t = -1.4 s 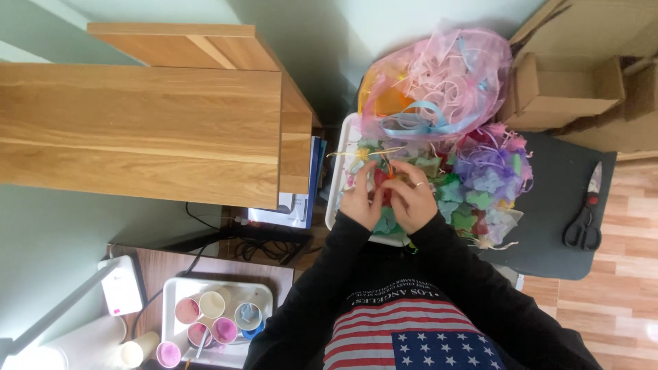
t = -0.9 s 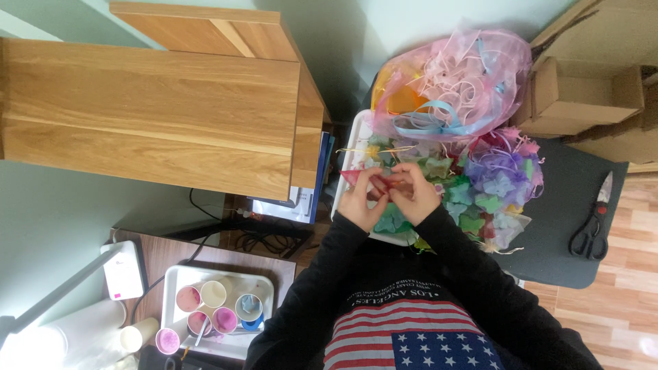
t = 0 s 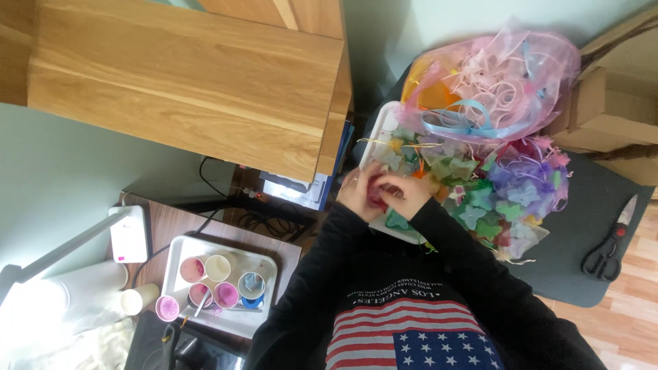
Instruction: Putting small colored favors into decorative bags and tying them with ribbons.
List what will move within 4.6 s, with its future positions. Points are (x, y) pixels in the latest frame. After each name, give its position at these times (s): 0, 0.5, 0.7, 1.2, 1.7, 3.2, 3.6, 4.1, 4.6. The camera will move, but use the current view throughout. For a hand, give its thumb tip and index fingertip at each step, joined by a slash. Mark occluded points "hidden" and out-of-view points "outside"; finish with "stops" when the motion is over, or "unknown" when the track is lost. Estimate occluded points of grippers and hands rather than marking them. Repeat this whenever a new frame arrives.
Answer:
small red organza drawstring bag: (378, 190) (357, 188) (356, 188) (372, 185) (385, 190) (409, 196) (400, 188) (405, 181) (414, 194)
light blue butterfly favor: hidden hidden hidden (389, 178) (389, 186) (418, 172) (398, 191) (403, 180) hidden
left hand: (383, 206)/(377, 162) (365, 201)/(344, 159) (365, 200)/(344, 158) (378, 201)/(360, 155) (397, 198)/(376, 151) (400, 172)/(403, 169) (395, 167)/(398, 169) (382, 164)/(381, 160) (401, 188)/(408, 174)
right hand: (383, 196)/(377, 184) (364, 197)/(359, 177) (369, 199)/(367, 176) (389, 191)/(394, 167) (397, 197)/(390, 183) (430, 180)/(427, 167) (415, 193)/(416, 185) (432, 184)/(425, 172) (429, 199)/(421, 179)

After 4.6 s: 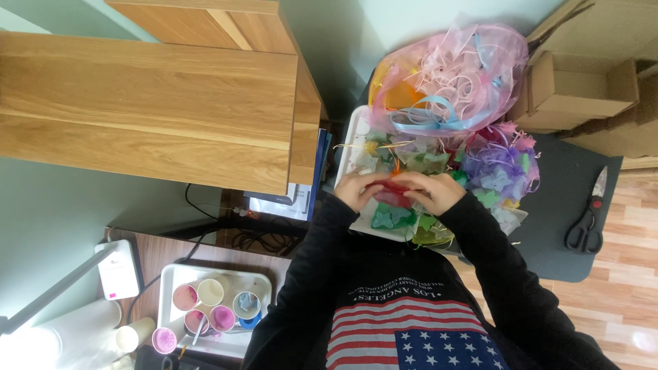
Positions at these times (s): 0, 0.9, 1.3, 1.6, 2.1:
small red organza drawstring bag: (392, 192) (384, 183) stops
large pink mesh bag of pouches: (448, 80) (448, 80) (449, 73) (453, 64) (451, 76)
left hand: (380, 187)/(385, 173) (359, 174)/(359, 165) (381, 135)/(376, 130) (397, 109)/(397, 92) (401, 121)/(395, 111)
right hand: (407, 195)/(396, 177) (431, 175)/(429, 169) (425, 136)/(424, 128) (435, 113)/(434, 96) (439, 119)/(437, 110)

